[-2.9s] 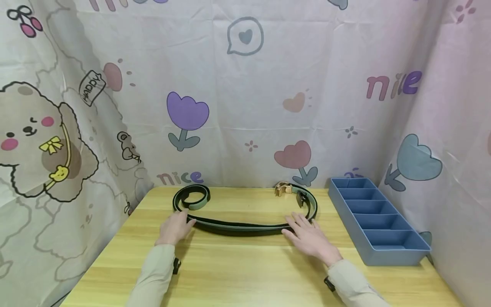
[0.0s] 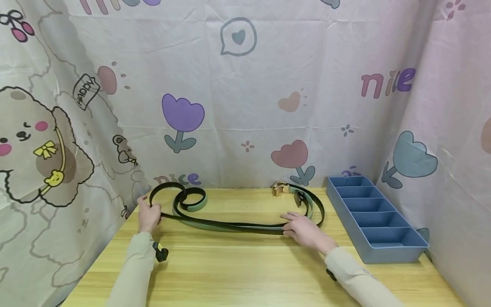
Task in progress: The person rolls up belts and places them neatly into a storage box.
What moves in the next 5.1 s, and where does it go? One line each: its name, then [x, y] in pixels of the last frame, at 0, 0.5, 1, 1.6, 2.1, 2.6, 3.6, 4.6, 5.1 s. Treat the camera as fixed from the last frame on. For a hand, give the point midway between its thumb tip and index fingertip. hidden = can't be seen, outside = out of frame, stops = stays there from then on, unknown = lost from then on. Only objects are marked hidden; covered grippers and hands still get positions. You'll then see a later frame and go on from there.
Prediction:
dark brown belt with gold buckle: [242, 230] [241, 238] [246, 258] [253, 262] [242, 268] [235, 271] [280, 252] [285, 243] [285, 243]
left hand: [142, 201] [139, 219] [157, 223] [188, 233] [196, 235] [205, 237] [208, 248] [204, 244] [206, 248]
right hand: [279, 235] [294, 239] [273, 253] [261, 262] [240, 272] [227, 274] [223, 253] [209, 251] [211, 248]

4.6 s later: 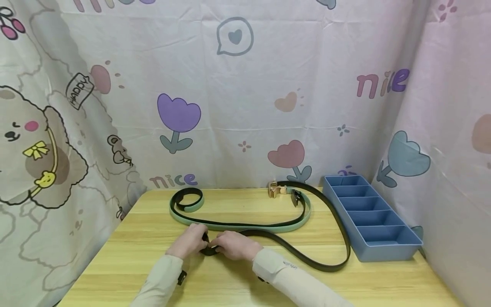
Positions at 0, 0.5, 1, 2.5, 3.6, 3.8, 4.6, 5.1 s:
dark brown belt with gold buckle: [282, 243] [282, 243] [282, 244] [284, 251] [215, 249] stops
left hand: [200, 245] [203, 249] [206, 249] [212, 255] [212, 256] stops
right hand: [206, 252] [208, 249] [207, 246] [209, 255] [211, 259] stops

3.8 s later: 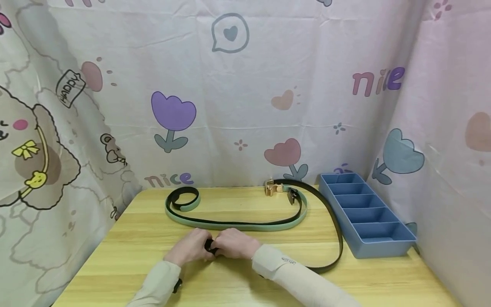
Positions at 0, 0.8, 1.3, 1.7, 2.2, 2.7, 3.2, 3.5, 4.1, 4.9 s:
left hand: [208, 256] [208, 258] [210, 259] [211, 259] [211, 255] [214, 253] [215, 254] [215, 253] [218, 252] [219, 254]
right hand: [209, 259] [208, 258] [207, 260] [210, 259] [211, 255] [212, 254] [214, 256] [216, 251] [215, 252] [219, 255]

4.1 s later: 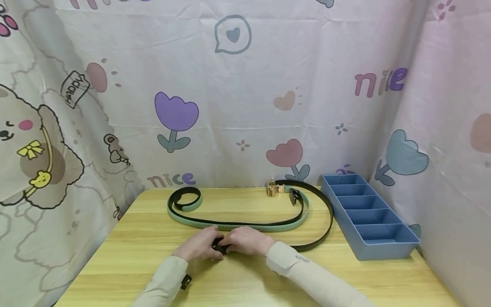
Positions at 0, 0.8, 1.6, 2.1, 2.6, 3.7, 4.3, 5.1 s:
dark brown belt with gold buckle: [220, 246] [222, 249] [224, 246] [226, 245] [229, 246] [230, 249] [232, 249] [234, 245]
left hand: [219, 253] [221, 254] [222, 255] [222, 255] [227, 256] stops
right hand: [217, 253] [220, 255] [222, 257] [222, 256] [225, 256] [228, 258] stops

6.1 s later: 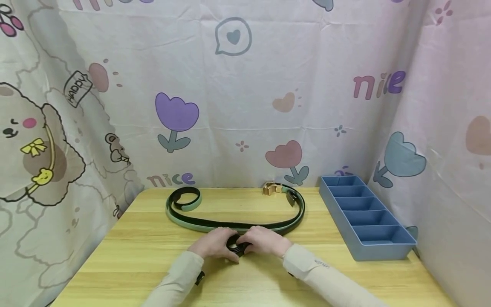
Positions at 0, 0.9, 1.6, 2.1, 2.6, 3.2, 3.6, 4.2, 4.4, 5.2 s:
right hand: [235, 254] [236, 255] [235, 254] [235, 255] [234, 256] [234, 256] [255, 251] [277, 236] [276, 237] [236, 259]

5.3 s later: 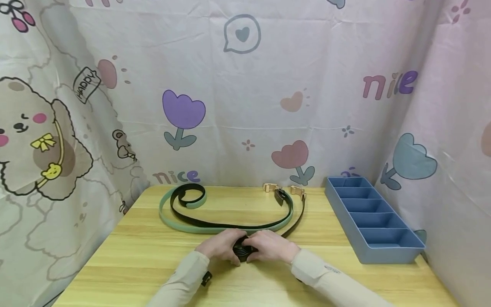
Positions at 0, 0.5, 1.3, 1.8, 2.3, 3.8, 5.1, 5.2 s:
left hand: [239, 256] [242, 256] [241, 258] [244, 255] [246, 257] [248, 253] [249, 249] [248, 248]
right hand: [241, 260] [242, 256] [244, 257] [247, 257] stops

